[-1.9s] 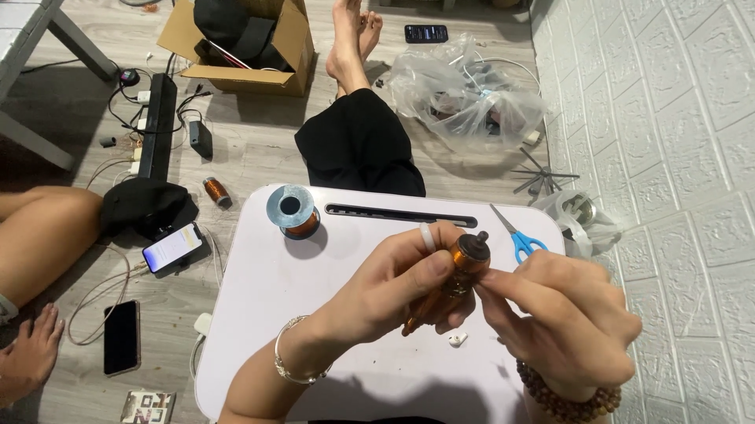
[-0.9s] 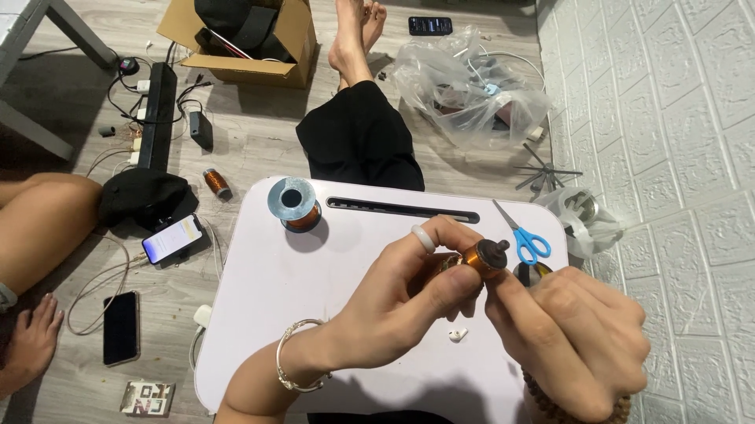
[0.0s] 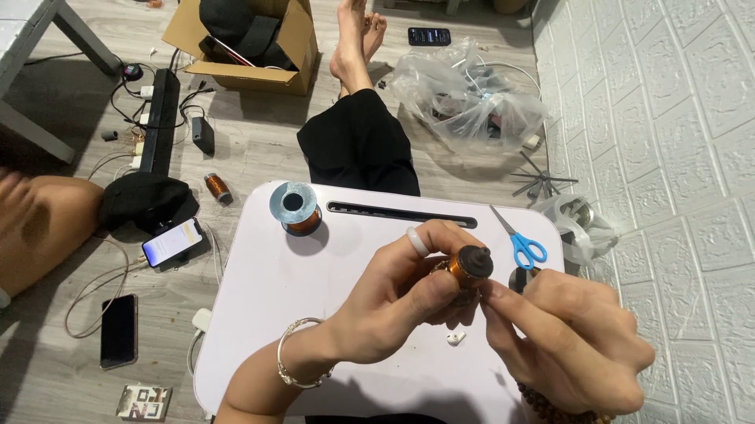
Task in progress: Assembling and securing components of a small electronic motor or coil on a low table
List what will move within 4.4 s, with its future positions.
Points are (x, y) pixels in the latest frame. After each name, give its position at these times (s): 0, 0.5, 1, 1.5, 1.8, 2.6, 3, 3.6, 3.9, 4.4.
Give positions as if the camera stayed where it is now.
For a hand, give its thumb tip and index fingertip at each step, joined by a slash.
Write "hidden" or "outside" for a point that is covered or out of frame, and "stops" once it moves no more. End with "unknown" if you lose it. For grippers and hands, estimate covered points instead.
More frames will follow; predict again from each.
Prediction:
copper-wound motor armature: (460, 274) (457, 272) (451, 272) (446, 271) (444, 271) (439, 274) (433, 266) (440, 274) stops
left hand: (451, 282)/(474, 265) (442, 280)/(468, 260) (430, 274)/(464, 260) (423, 272)/(460, 260) (423, 271)/(455, 258) (414, 274)/(450, 263) (411, 263)/(447, 263) (422, 264)/(454, 263) stops
right hand: (489, 294)/(497, 291) (481, 304)/(487, 292) (482, 320)/(483, 292) (490, 329)/(481, 285) (499, 334)/(477, 286) (485, 341)/(462, 286) (468, 318)/(452, 278) (474, 309)/(469, 287) (473, 337)/(464, 292) (485, 310)/(475, 288)

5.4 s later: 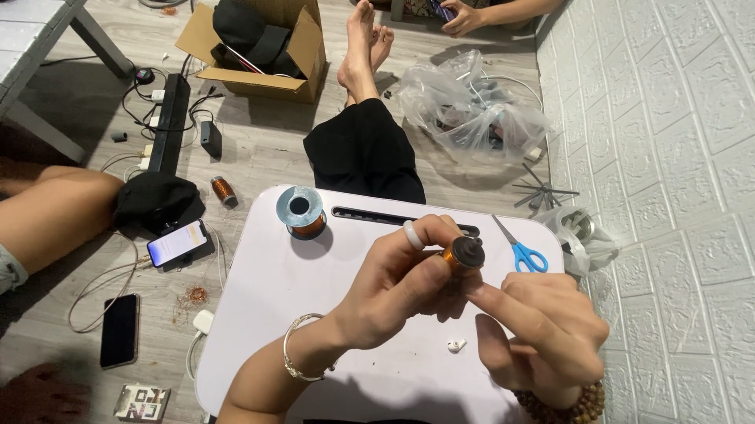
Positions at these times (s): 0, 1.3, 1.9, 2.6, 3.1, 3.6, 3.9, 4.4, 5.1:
copper-wound motor armature: (454, 264) (455, 267) (451, 270) (460, 281) (462, 279) (462, 277) (462, 279) (464, 279) (459, 273)
left hand: (443, 265)/(465, 258) (447, 270)/(466, 255) (441, 275)/(465, 261) (447, 277)/(479, 277) (448, 278)/(478, 276) (460, 289)/(480, 273) (465, 293)/(479, 278) (470, 298)/(483, 279) (461, 288)/(477, 268)
right hand: (476, 310)/(471, 292) (482, 305)/(474, 296) (504, 322)/(525, 294) (481, 313)/(485, 309) (481, 321)/(482, 311) (483, 328)/(485, 316) (486, 314)/(484, 319) (478, 328)/(485, 322) (476, 310)/(478, 307)

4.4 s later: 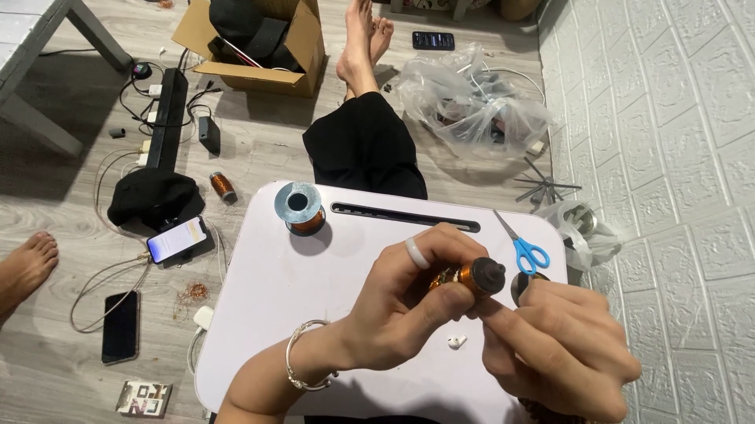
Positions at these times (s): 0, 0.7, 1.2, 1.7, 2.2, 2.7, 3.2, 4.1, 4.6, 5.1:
copper-wound motor armature: (464, 278) (459, 272) (451, 270) (458, 259) (469, 278) (467, 274) (468, 275) (466, 274) (465, 272) (459, 281)
left hand: (470, 298)/(483, 278) (460, 287)/(477, 267) (457, 283)/(473, 266) (456, 270)/(475, 261) (476, 289)/(490, 281) (476, 285)/(490, 280) (475, 286)/(491, 275) (472, 281)/(481, 285) (472, 280)/(482, 282) (453, 252)/(485, 276)
right hand: (478, 327)/(485, 321) (477, 309)/(478, 306) (475, 306)/(478, 300) (487, 294)/(487, 293) (502, 286)/(533, 264) (490, 287)/(527, 258) (478, 289)/(503, 252) (481, 288)/(497, 249) (486, 282)/(498, 248) (501, 288)/(524, 265)

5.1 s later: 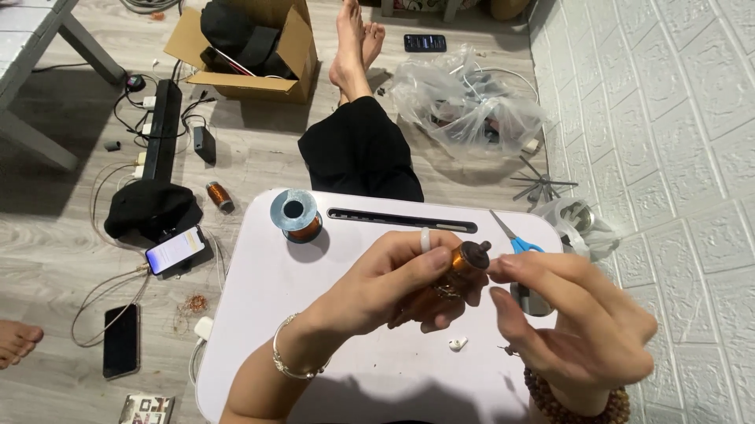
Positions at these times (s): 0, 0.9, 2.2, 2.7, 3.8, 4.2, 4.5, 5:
left hand: (442, 251)/(475, 274) (443, 258)/(478, 266) (442, 285)/(478, 269) (435, 277)/(481, 274) (438, 275)/(476, 247) (440, 264)/(475, 255) (441, 260)/(472, 253) (423, 260)/(466, 236)
right hand: (492, 285)/(513, 262) (474, 319)/(476, 295) (466, 309)/(465, 295) (479, 308)/(478, 298) (469, 296)/(478, 257) (454, 300)/(473, 262) (461, 300)/(481, 260) (474, 295)/(495, 235)

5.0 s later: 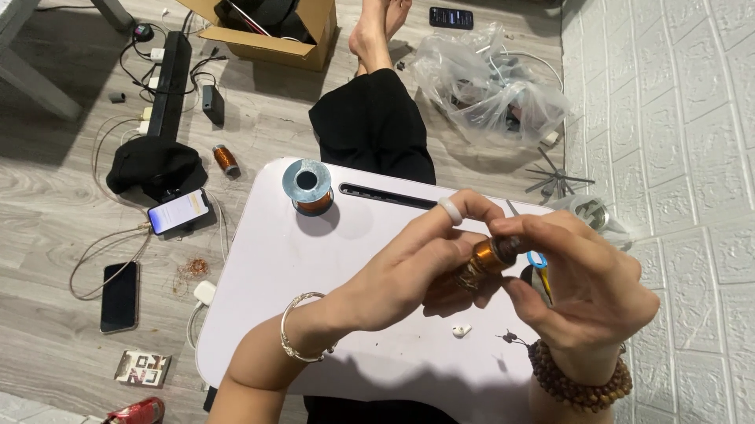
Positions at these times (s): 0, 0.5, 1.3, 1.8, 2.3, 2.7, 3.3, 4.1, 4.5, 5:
copper-wound motor armature: (471, 271) (465, 276) (468, 280) (467, 276) (459, 261) (464, 267) (482, 255) (480, 255) (479, 258) (472, 257)
left hand: (455, 247)/(504, 226) (452, 243)/(498, 233) (458, 253)/(500, 225) (459, 244)/(499, 223) (451, 234)/(492, 217) (457, 238)/(492, 214) (469, 258)/(497, 232) (484, 283)/(502, 243) (483, 285)/(501, 244) (480, 294)/(496, 241)
right hand: (501, 288)/(535, 228) (501, 281)/(530, 263) (483, 299)/(506, 292) (484, 298)/(510, 291) (500, 293)/(528, 284) (493, 261)/(499, 247) (501, 254)/(507, 242) (512, 259)/(523, 253) (507, 280)/(515, 282) (503, 286)/(520, 279)

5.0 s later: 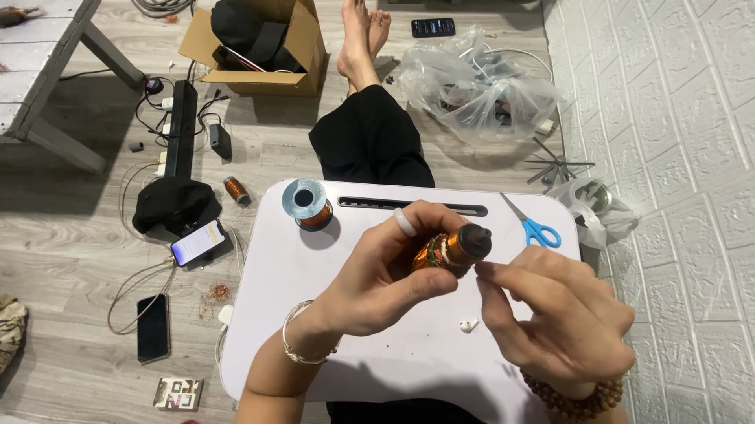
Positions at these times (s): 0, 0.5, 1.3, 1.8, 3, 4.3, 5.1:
copper-wound motor armature: (446, 252) (445, 255) (439, 254) (453, 268) (449, 266) (448, 252) (453, 250)
left hand: (453, 286)/(465, 235) (458, 297)/(467, 240) (453, 298)/(457, 239) (472, 317)/(466, 255) (441, 289)/(467, 248) (441, 258)/(465, 246) (455, 264)/(462, 250)
right hand: (481, 276)/(493, 268) (492, 281)/(508, 267) (484, 318)/(472, 292) (491, 272)/(509, 264) (485, 278)/(499, 274) (472, 277)/(492, 271) (467, 262)/(481, 242)

